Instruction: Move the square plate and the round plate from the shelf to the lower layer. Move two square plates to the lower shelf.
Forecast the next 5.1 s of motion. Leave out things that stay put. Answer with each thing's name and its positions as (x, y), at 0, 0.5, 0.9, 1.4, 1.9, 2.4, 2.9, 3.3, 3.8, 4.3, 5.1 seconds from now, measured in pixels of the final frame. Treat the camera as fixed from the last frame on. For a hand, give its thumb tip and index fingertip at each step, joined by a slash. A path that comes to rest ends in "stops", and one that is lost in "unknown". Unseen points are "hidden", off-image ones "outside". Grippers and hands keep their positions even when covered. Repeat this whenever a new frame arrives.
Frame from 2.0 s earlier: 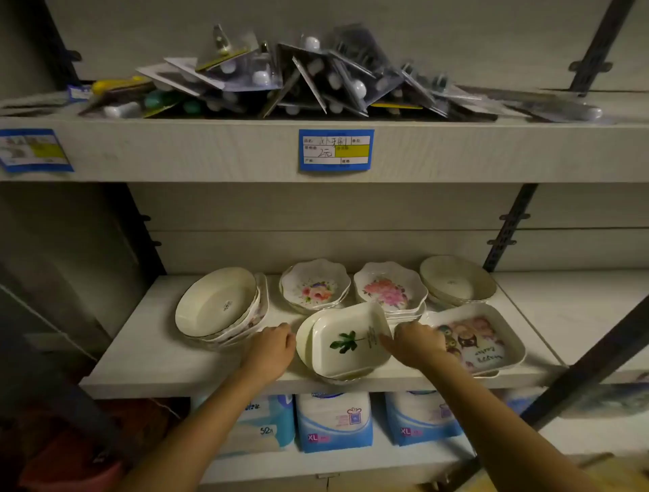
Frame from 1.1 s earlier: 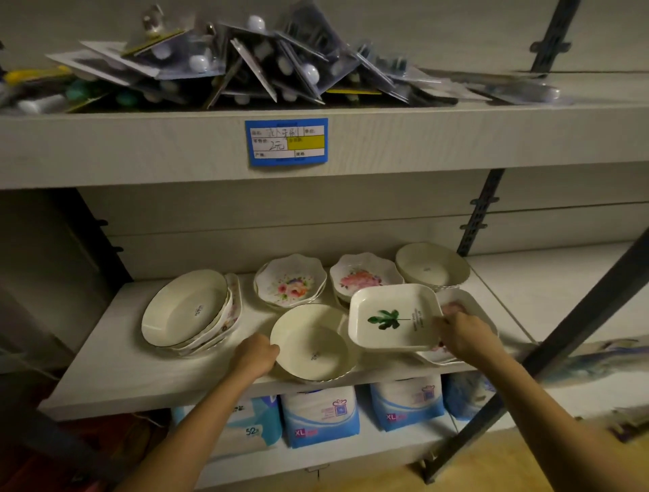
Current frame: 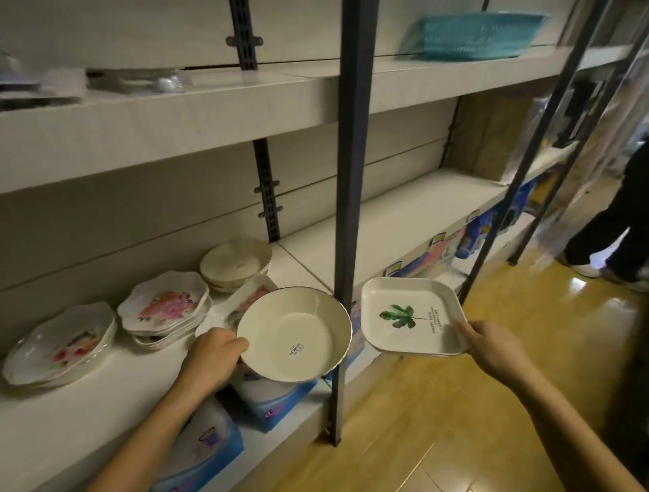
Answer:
square plate with green leaf print: (413, 317) (503, 279) (489, 245) (451, 207) (424, 201) (409, 204) (396, 205) (380, 210) (388, 205) stops
round cream plate: (294, 334) (438, 276) (435, 241) (409, 217) (391, 215) (360, 213) (351, 217) (345, 218) stops
left hand: (243, 342)/(236, 358) (367, 298)/(371, 310) (383, 269)/(389, 278) (376, 245)/(388, 250) (374, 239)/(389, 242) (358, 229)/(368, 230) (355, 216)/(355, 234) (372, 218)/(375, 222) (392, 215)/(390, 227) (393, 245)/(389, 253) (275, 369)/(269, 380)
right hand: (453, 312)/(456, 346) (541, 272)/(543, 297) (520, 235)/(520, 256) (472, 192)/(477, 210) (443, 186)/(457, 195) (428, 189)/(440, 200) (416, 189)/(424, 200) (401, 194)/(405, 205) (408, 183)/(402, 187) (406, 205)/(394, 210) (323, 289)/(310, 287)

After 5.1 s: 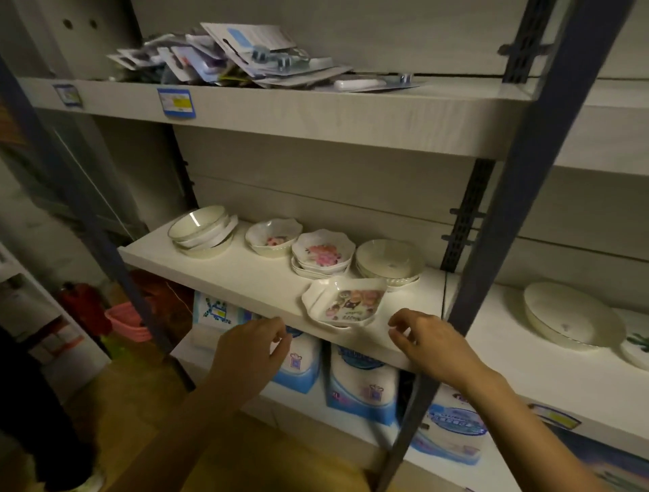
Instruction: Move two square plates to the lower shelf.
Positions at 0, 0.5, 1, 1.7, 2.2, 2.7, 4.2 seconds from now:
square plate with Easter owl print: (348, 302) (349, 302) (375, 301) (371, 330) (391, 392) outside outside
flower-shaped plate with pink peonies: (313, 294) (313, 294) (313, 294) (294, 280) (301, 299) (417, 383) outside
left hand: (293, 336)/(284, 338) (273, 276)/(266, 280) (300, 279)/(291, 291) (277, 278)/(281, 286) (287, 287)/(283, 298) (379, 351)/(382, 369) (586, 362)/(602, 379)
right hand: (386, 325)/(385, 317) (371, 297)/(385, 304) (394, 312)/(398, 320) (392, 347)/(392, 359) (415, 423)/(410, 431) outside outside

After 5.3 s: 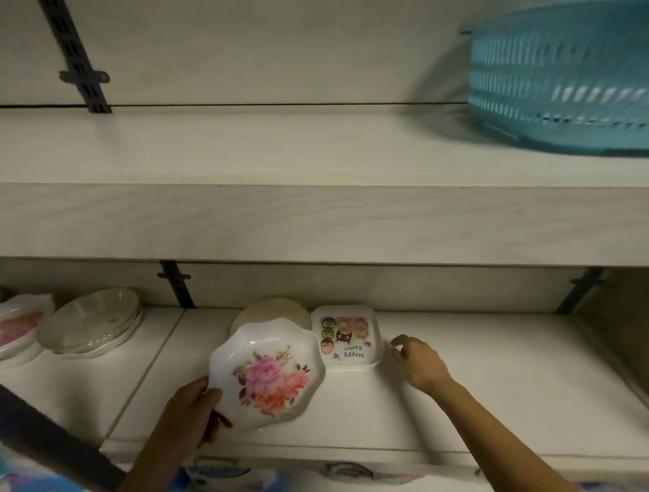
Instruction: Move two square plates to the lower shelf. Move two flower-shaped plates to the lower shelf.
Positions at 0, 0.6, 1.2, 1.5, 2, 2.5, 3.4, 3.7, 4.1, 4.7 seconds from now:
flower-shaped plate with pink peonies: (267, 373) (414, 356) (447, 343) stops
left hand: (223, 388)/(230, 401) (376, 365)/(383, 360) (424, 346)/(421, 356) (426, 353)/(423, 363) (347, 414)/(339, 424) outside outside outside outside outside
right hand: (393, 345)/(391, 344) (556, 391)/(536, 382) (584, 383)/(562, 380) (557, 375)/(536, 373) (443, 390)/(428, 391) (276, 460)/(263, 457) outside outside outside outside/(16, 345)

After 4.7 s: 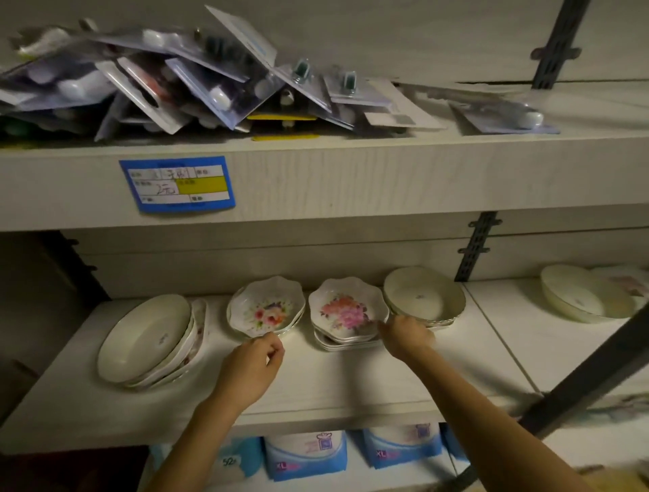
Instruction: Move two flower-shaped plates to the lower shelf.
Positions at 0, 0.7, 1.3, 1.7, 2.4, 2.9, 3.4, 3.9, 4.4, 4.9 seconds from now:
flower-shaped plate with pink peonies: (348, 308) (349, 306) (359, 302) (357, 301) (407, 332) (604, 481) outside outside outside outside
flower-shaped plate with multicolored bouquet: (266, 306) (266, 306) (267, 309) (263, 317) (288, 311) (416, 375) outside outside outside outside
left hand: (281, 347)/(282, 354) (251, 334)/(250, 353) (249, 330)/(242, 346) (239, 341)/(239, 349) (253, 326)/(253, 348) (365, 374)/(361, 402) (569, 453)/outside outside outside outside
right hand: (378, 315)/(392, 323) (375, 307)/(386, 327) (394, 308)/(399, 329) (393, 308)/(398, 328) (454, 350)/(453, 376) outside outside outside outside outside

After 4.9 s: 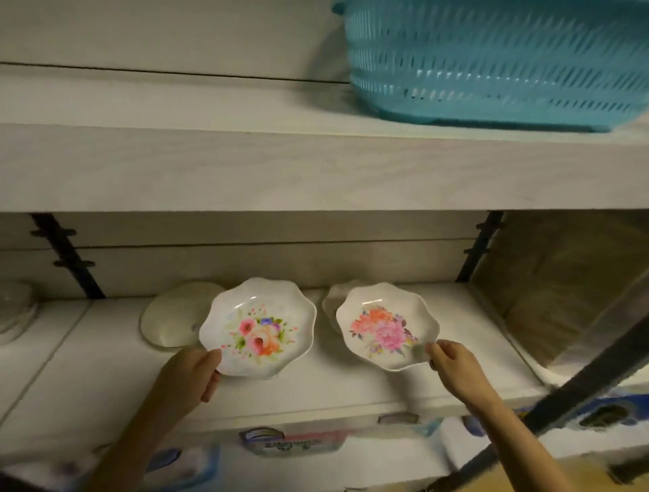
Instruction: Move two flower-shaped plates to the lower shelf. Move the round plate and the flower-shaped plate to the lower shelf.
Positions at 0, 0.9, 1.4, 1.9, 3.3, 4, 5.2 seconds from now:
flower-shaped plate with pink peonies: (387, 327) (375, 297) (415, 294) (415, 294) hidden hidden hidden
flower-shaped plate with multicolored bouquet: (259, 328) (293, 311) (348, 293) (360, 297) (335, 307) stops
left hand: (219, 351)/(216, 383) (259, 332)/(265, 358) (319, 305)/(324, 319) (331, 307)/(330, 318) outside outside outside
right hand: (428, 342)/(428, 365) (386, 313)/(393, 328) (423, 322)/(431, 343) (442, 326)/(454, 349) (51, 455)/(87, 452) outside outside

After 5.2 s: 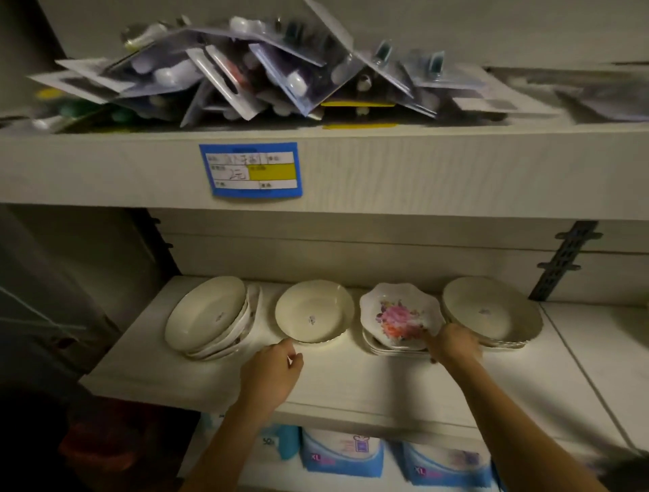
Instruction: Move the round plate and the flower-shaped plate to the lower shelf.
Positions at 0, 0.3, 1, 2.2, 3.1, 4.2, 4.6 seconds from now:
flower-shaped plate with pink peonies: (402, 315) (404, 313) (431, 331) outside outside outside outside
round cream plate: (314, 311) (314, 311) (318, 315) (538, 439) outside outside outside
left hand: (298, 346)/(293, 358) (289, 339)/(283, 359) (290, 339)/(296, 353) (483, 426)/(484, 450) outside outside outside
right hand: (419, 327)/(433, 348) (434, 331)/(428, 350) (480, 358)/(463, 374) outside unknown

